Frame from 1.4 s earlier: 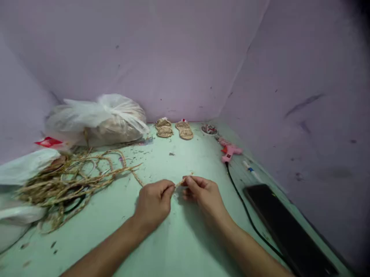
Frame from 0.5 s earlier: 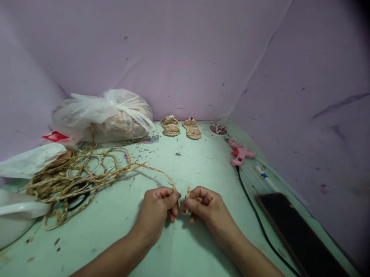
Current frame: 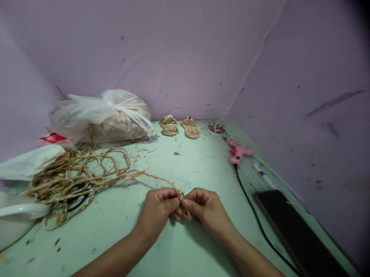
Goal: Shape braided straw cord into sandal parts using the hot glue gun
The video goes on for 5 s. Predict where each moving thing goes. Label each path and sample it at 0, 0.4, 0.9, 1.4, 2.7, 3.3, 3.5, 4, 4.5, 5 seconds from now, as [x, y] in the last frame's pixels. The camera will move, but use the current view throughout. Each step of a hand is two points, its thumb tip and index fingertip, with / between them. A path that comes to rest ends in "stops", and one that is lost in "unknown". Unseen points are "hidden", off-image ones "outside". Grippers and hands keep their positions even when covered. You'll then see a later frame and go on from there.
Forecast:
braided straw cord: [180, 197] [177, 195] [173, 192] [175, 192] [177, 193] [170, 185] [175, 193] [187, 196] [174, 176] [166, 173]
small straw sandal with red bead: [190, 129] [190, 129] [190, 129] [190, 129] [190, 129] [190, 129] [190, 129] [190, 129] [190, 129] [186, 156]
left hand: [183, 200]/[184, 204] [186, 197]/[182, 208] [181, 193]/[179, 205] [175, 184]/[173, 187] [177, 186]/[175, 195] [166, 177]/[161, 188] [170, 183]/[168, 194] [181, 201]/[187, 209] [167, 182]/[170, 194] [160, 177]/[164, 181]
right hand: [179, 199]/[186, 206] [181, 204]/[186, 210] [181, 203]/[178, 211] [194, 186]/[182, 187] [181, 197]/[183, 207] [194, 188]/[188, 184] [184, 205]/[181, 187] [193, 193]/[187, 194] [199, 130]/[200, 128] [189, 157]/[187, 159]

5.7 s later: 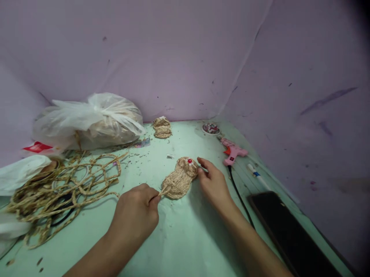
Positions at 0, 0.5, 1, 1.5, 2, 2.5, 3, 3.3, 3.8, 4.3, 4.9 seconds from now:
braided straw cord: [163, 192] [132, 189] [136, 191] [136, 191] [128, 193] [128, 191] [126, 192] [127, 191] [131, 191] [133, 190] [135, 189]
left hand: [156, 196]/[160, 202] [168, 183]/[171, 189] [169, 182]/[172, 187] [167, 187]/[172, 192] [168, 184]/[171, 189] [169, 183]/[170, 189] [166, 185]/[170, 189] [168, 184]/[169, 189] stops
right hand: [200, 169]/[196, 159] [196, 173]/[191, 167] [187, 171]/[190, 168] [185, 167]/[190, 169] [185, 167]/[191, 168] [186, 167]/[191, 167] [187, 166]/[191, 166] [187, 166]/[192, 167] [187, 167]/[188, 163] [180, 179]/[185, 167] [203, 159]/[206, 153]

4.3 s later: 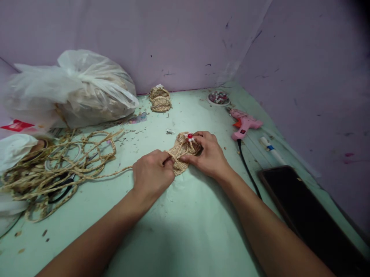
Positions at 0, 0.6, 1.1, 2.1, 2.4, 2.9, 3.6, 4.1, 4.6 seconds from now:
braided straw cord: [127, 168] [129, 167] [125, 174] [125, 174] [124, 174] [131, 171] [133, 170] [110, 180] [123, 179]
right hand: [181, 156]/[186, 143] [207, 132]/[211, 124] [183, 153]/[184, 162] [191, 148]/[188, 149] [196, 143]/[192, 143] [202, 136]/[195, 136] [189, 141]/[186, 142] stops

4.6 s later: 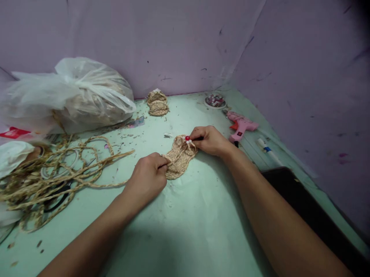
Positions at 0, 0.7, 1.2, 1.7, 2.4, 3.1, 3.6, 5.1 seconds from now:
braided straw cord: [120, 185] [122, 182] [86, 162] [86, 146] [157, 162] [167, 165] [165, 172] [171, 188]
small straw sandal with red bead: [180, 157] [179, 156] [177, 157] [188, 106] stops
left hand: [164, 167]/[169, 174] [164, 164]/[167, 166] [66, 167]/[69, 164] [70, 154]/[80, 161] [155, 175]/[152, 180] [162, 171]/[164, 178] [150, 174]/[156, 178] [153, 192]/[163, 191]
right hand: [190, 144]/[186, 146] [191, 142]/[185, 142] [188, 156]/[192, 145] [188, 98]/[188, 88] [156, 169]/[157, 165] [162, 170]/[164, 165] [169, 179]/[171, 167] [188, 186]/[185, 187]

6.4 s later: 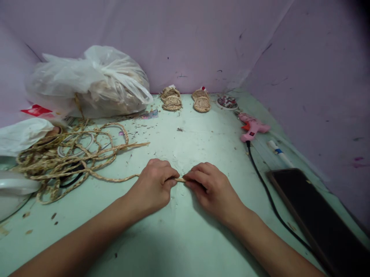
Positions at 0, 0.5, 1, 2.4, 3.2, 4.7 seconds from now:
braided straw cord: [179, 179] [184, 180] [185, 179] [185, 177] [184, 177] [189, 174]
left hand: [175, 179]/[180, 182] [174, 179]/[178, 184] [173, 179]/[178, 183] [174, 171]/[174, 178] [174, 170]/[173, 177] [177, 174]/[176, 183]
right hand: [190, 181]/[184, 181] [200, 184]/[199, 184] [205, 178]/[201, 178] [221, 160]/[220, 155] [253, 127]/[265, 137] [208, 165]/[207, 155]

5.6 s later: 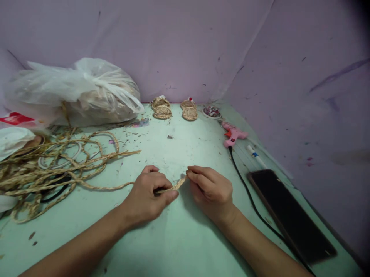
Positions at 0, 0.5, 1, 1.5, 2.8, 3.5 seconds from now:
braided straw cord: [179, 184] [178, 182] [179, 188] [178, 187] [129, 183] [177, 185]
left hand: [175, 191]/[168, 199] [172, 184]/[167, 194] [169, 189]/[166, 197] [169, 184]/[164, 197] [176, 188]/[175, 198] [171, 187]/[175, 190]
right hand: [195, 177]/[185, 176] [195, 177]/[187, 177] [196, 182]/[187, 178] [193, 185]/[185, 187] [184, 194]/[175, 189] [190, 186]/[182, 187]

